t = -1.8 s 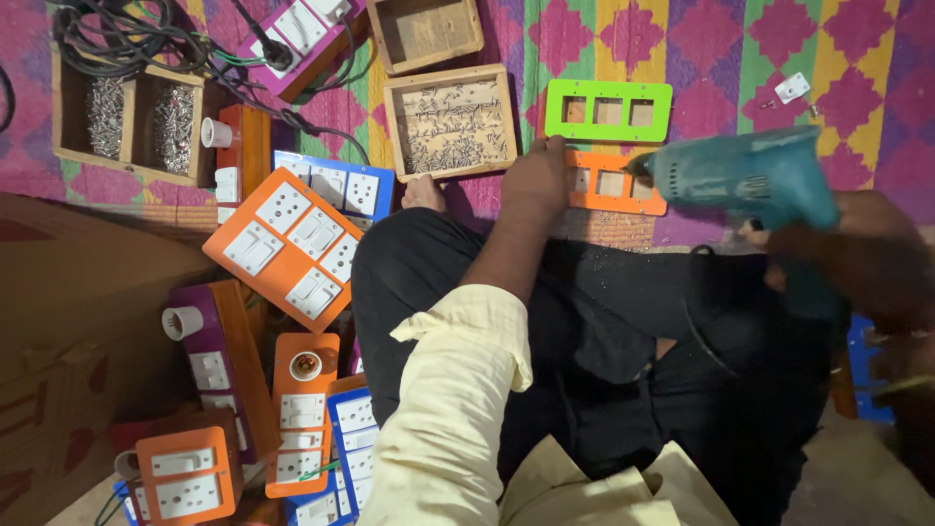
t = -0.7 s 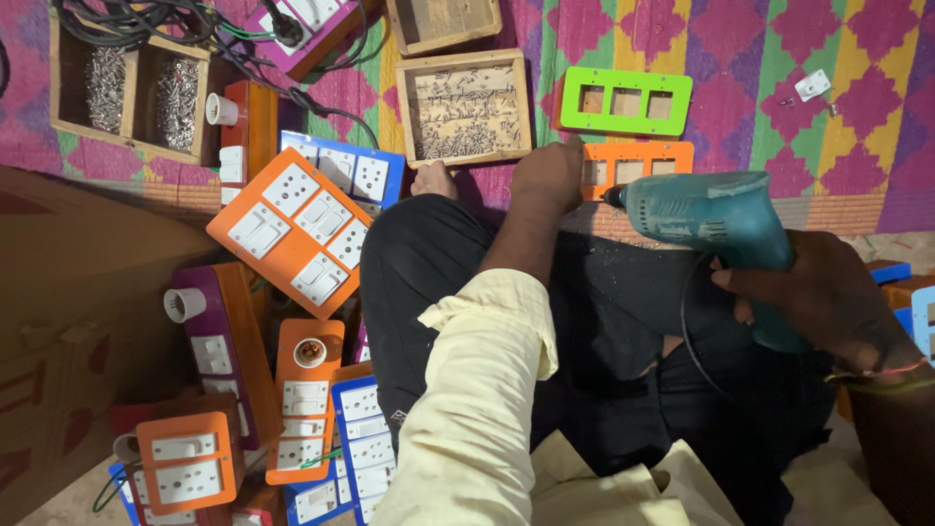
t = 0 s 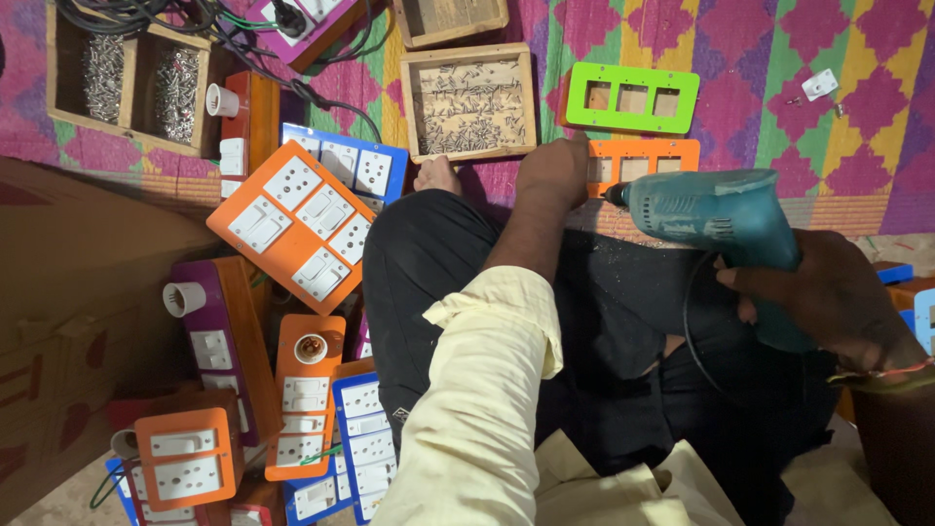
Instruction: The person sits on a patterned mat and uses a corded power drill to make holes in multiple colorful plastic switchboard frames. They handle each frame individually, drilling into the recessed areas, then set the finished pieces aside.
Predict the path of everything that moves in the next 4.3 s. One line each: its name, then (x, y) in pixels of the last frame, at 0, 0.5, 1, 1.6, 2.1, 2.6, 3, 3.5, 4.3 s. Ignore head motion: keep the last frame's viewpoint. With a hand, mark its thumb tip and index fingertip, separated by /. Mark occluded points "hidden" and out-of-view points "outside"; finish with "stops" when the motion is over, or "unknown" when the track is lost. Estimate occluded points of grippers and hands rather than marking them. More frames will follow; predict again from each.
teal corded power drill: (713, 215) (715, 214) (714, 215) (695, 232) (718, 222) (718, 177) stops
left hand: (576, 173)/(576, 147) (577, 170)/(576, 147) (578, 176)/(575, 144) (580, 173)/(578, 149) (581, 169)/(583, 147) (582, 165)/(583, 148) (585, 159)/(584, 148) stops
right hand: (717, 276)/(737, 282) (720, 275)/(736, 282) (721, 277)/(737, 282) (706, 291)/(734, 299) (721, 282)/(740, 290) (715, 245)/(718, 244) (713, 237)/(713, 235) (716, 238)/(718, 236) (720, 233)/(720, 227)

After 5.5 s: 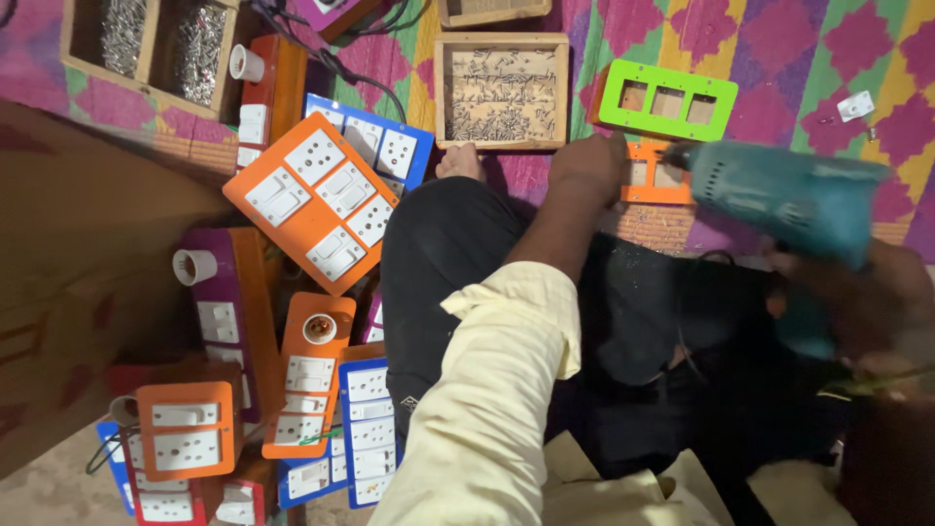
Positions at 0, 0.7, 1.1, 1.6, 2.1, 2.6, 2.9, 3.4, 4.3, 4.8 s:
teal corded power drill: (796, 202) (872, 306) (854, 299) (853, 294) (850, 291) (850, 290) (859, 294) (863, 299) (856, 295) (858, 293)
left hand: (613, 172)/(612, 146) (636, 157)/(635, 146) (627, 166)/(628, 145) (629, 152)/(619, 155) (620, 137)/(596, 145) (635, 206)/(638, 196) (620, 205)/(614, 197) (658, 231)/(636, 218) (683, 222)/(671, 206) (674, 153)/(683, 136)
right hand: (783, 266)/(790, 240) (905, 337)/(820, 321) (903, 346)/(822, 312) (896, 336)/(805, 315) (883, 326)/(788, 306) (876, 334)/(810, 307) (867, 333)/(820, 307) (872, 331)/(827, 304) (861, 328)/(817, 300) (859, 328)/(816, 303)

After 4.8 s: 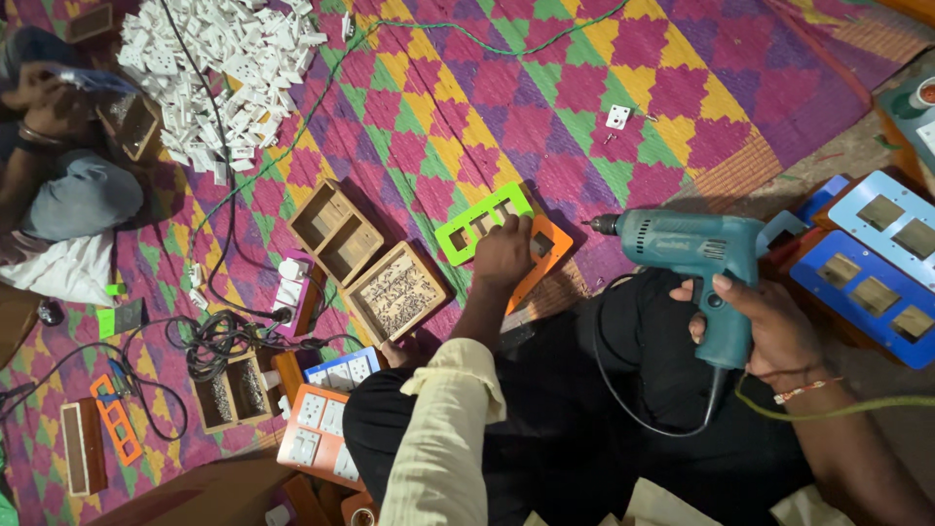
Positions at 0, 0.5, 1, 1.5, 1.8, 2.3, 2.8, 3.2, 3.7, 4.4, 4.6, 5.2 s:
teal corded power drill: (704, 248) (704, 248) (705, 248) (709, 249) (704, 244) (602, 266) (597, 252) (594, 253) (600, 251) (603, 249) (598, 251) (585, 251)
orange three-slot switchboard frame: (532, 260) (525, 260) (529, 262) (370, 97) (339, 98) (339, 98) hidden hidden hidden hidden hidden hidden
green three-slot switchboard frame: (484, 224) (484, 224) (484, 224) (484, 224) (490, 221) (504, 248) stops
left hand: (528, 239)/(526, 224) (565, 269)/(546, 268) (532, 289)/(533, 271) (399, 133)/(376, 95) (497, 245)/(480, 187) (508, 260)/(496, 228) stops
right hand: (721, 278)/(693, 273) (722, 279)/(694, 274) (719, 279)/(693, 279) (727, 281)/(703, 278) (721, 286)/(688, 274) (614, 311)/(625, 305) (608, 297)/(629, 293) (603, 298)/(622, 294) (611, 295)/(624, 290) (619, 294)/(628, 290) (608, 295)/(621, 292) (607, 294)/(639, 298)

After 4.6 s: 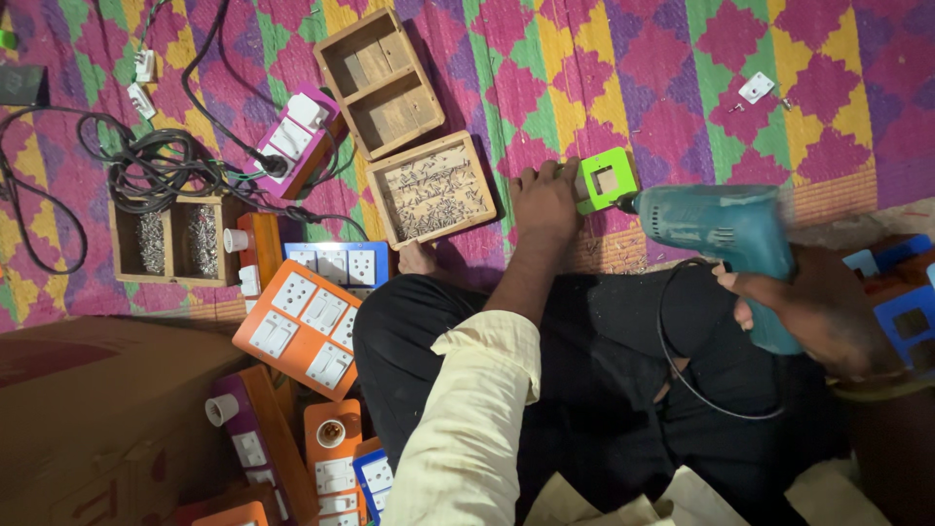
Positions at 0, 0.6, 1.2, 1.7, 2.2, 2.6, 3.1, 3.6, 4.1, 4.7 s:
teal corded power drill: (722, 226) (703, 221) (712, 226) (721, 229) (752, 247) (817, 247) (802, 247) (799, 247) (799, 247) (742, 236)
left hand: (573, 206)/(575, 159) (570, 202)/(576, 161) (572, 208)/(577, 160) (574, 193)/(583, 157) (581, 194)/(586, 152) (619, 202)/(620, 193) (612, 204)/(614, 191) (608, 200)/(608, 198) (608, 185)/(604, 176) (558, 229)/(553, 162)
right hand: (718, 276)/(723, 277) (714, 275)/(740, 290) (718, 282)/(737, 298) (724, 281)/(749, 303) (758, 289)/(756, 288) (829, 286)/(768, 285) (818, 295)/(764, 293) (808, 294)/(762, 292) (803, 296)/(764, 293) (743, 291)/(731, 275)

